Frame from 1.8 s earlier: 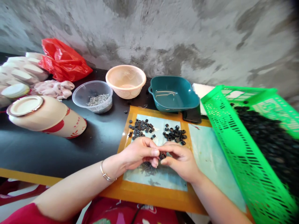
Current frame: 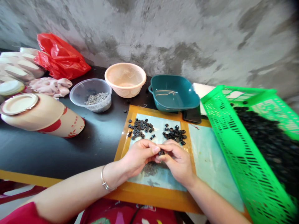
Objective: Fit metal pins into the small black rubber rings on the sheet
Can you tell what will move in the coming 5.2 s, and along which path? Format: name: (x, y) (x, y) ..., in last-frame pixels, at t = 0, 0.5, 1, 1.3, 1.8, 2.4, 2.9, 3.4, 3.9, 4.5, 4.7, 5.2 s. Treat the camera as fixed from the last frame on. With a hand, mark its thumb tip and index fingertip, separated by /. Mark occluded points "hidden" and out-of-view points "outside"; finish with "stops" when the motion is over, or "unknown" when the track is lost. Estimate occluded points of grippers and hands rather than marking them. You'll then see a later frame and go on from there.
small black rubber ring: (161, 152) (161, 153) (164, 152) (164, 154) (163, 155) (166, 153) (167, 155) (167, 156) (171, 157) (172, 157) (169, 157) hidden
left hand: (162, 149)/(159, 153) (162, 149)/(159, 153) (164, 149)/(164, 146) (169, 167)/(167, 146) (167, 163)/(167, 149) (170, 164)/(168, 146) (166, 152)/(165, 156) (161, 142)/(161, 145) (160, 140)/(159, 144) (163, 143)/(161, 147) (167, 150)/(166, 153) (142, 136)/(141, 132)
right hand: (158, 154)/(157, 148) (159, 155)/(157, 151) (163, 156)/(160, 150) (164, 156)/(162, 152) (162, 156)/(162, 156) (164, 154)/(164, 149) (163, 158)/(163, 151) (164, 160)/(164, 153) (167, 161)/(166, 152) (168, 161)/(167, 153) (167, 160)/(165, 150) (297, 130)/(261, 118)

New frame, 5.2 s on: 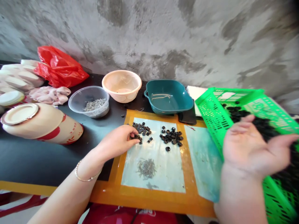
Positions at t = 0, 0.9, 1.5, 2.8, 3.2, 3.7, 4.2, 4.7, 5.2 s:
small black rubber ring: hidden (149, 141) (153, 148) (153, 145) (153, 145) (155, 147) (156, 148) (156, 151) hidden
black rubber ring cap: hidden hidden hidden (168, 149) (168, 146) (161, 149) (159, 150) (158, 152) (157, 156)
left hand: (139, 139)/(138, 135) (146, 143)/(148, 141) (155, 150)/(153, 146) (157, 150)/(152, 144) (156, 148)/(155, 143) (157, 151)/(154, 145) (157, 152)/(156, 147) (158, 151)/(158, 150) (159, 154)/(157, 155)
right hand: (277, 127)/(245, 117) (155, 161)/(151, 161) (156, 155)/(159, 154) (171, 145)/(170, 142) (168, 149)/(165, 146) (161, 151)/(160, 145) (159, 153)/(160, 149) (155, 155)/(157, 151) (157, 159)/(157, 150)

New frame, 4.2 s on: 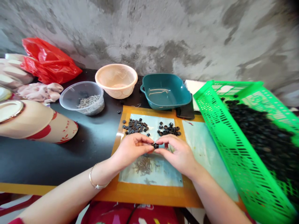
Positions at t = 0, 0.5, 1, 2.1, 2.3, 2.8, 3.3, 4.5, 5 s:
black rubber ring cap: (156, 146) (155, 148) (154, 152) (155, 155) (156, 152) (156, 152) (160, 147) hidden hidden
small black rubber ring: hidden hidden hidden hidden hidden hidden hidden (142, 140) (150, 145)
left hand: (154, 148)/(153, 143) (155, 147)/(155, 146) (155, 150)/(154, 151) (155, 152)/(152, 154) (157, 150)/(156, 153) (159, 160)/(159, 148) (153, 148)/(150, 140) (142, 137)/(145, 135) (152, 150)/(149, 145)
right hand: (156, 149)/(157, 145) (152, 151)/(154, 147) (154, 155)/(154, 146) (155, 160)/(148, 147) (156, 156)/(150, 147) (157, 153)/(152, 150) (159, 151)/(155, 144) (156, 152)/(155, 154) (154, 148)/(155, 145)

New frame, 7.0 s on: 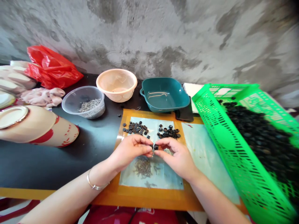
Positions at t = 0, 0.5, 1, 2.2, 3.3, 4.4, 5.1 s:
black rubber ring cap: (156, 147) (155, 148) (153, 149) (153, 151) (156, 155) hidden hidden
small black rubber ring: hidden hidden hidden hidden hidden (142, 145) (147, 140)
left hand: (154, 149)/(152, 145) (155, 149)/(153, 146) (154, 147)/(152, 149) (153, 148)/(152, 153) (159, 162)/(159, 154) (142, 148)/(144, 147) (145, 140)/(149, 139)
right hand: (156, 151)/(155, 145) (155, 152)/(154, 146) (152, 154)/(152, 147) (151, 153)/(148, 145) (155, 156)/(157, 157) (155, 147)/(151, 142) (154, 155)/(152, 155)

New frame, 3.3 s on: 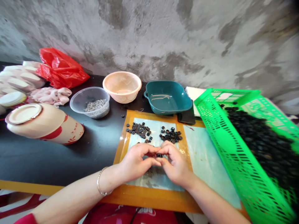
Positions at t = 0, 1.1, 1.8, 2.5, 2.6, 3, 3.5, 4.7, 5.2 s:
small black rubber ring: hidden (144, 146) (150, 141) (153, 146) (153, 146) (153, 148) hidden (154, 147) (152, 141)
left hand: (162, 162)/(162, 154) (145, 148)/(147, 148) (148, 141)/(152, 140) (153, 148)/(155, 144) (153, 149)/(154, 144) (152, 151)/(153, 146) (153, 156)/(162, 152) (153, 147)/(152, 146) (153, 143)/(150, 141)
right hand: (158, 156)/(160, 157) (158, 148)/(154, 143) (157, 155)/(155, 156) (158, 147)/(158, 149) (157, 148)/(156, 148) (156, 150)/(155, 146) (159, 155)/(156, 145) (183, 122)/(189, 115) unknown

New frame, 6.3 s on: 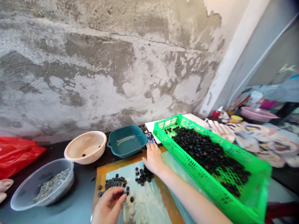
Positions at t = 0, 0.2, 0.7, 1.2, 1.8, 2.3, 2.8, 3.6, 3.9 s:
small black rubber ring: (126, 193) (127, 193) (127, 195) (128, 194) (129, 196) (130, 199) (131, 200) hidden hidden
black rubber ring cap: hidden hidden hidden (142, 182) (138, 193) (135, 196) (134, 199) stops
left hand: (126, 195)/(124, 191) (128, 194)/(126, 192) (129, 196)/(127, 191) (128, 194)/(127, 191) (131, 197)/(130, 193) (132, 201)/(129, 196) (133, 202)/(131, 198) (134, 201)/(132, 201) (132, 196)/(131, 201)
right hand: (144, 158)/(147, 144) (142, 175)/(141, 169) outside/(145, 222) (143, 188)/(143, 183) (140, 197)/(137, 191) (136, 200)/(135, 194) (135, 203)/(133, 197) (134, 206)/(133, 201) (133, 205)/(131, 200)

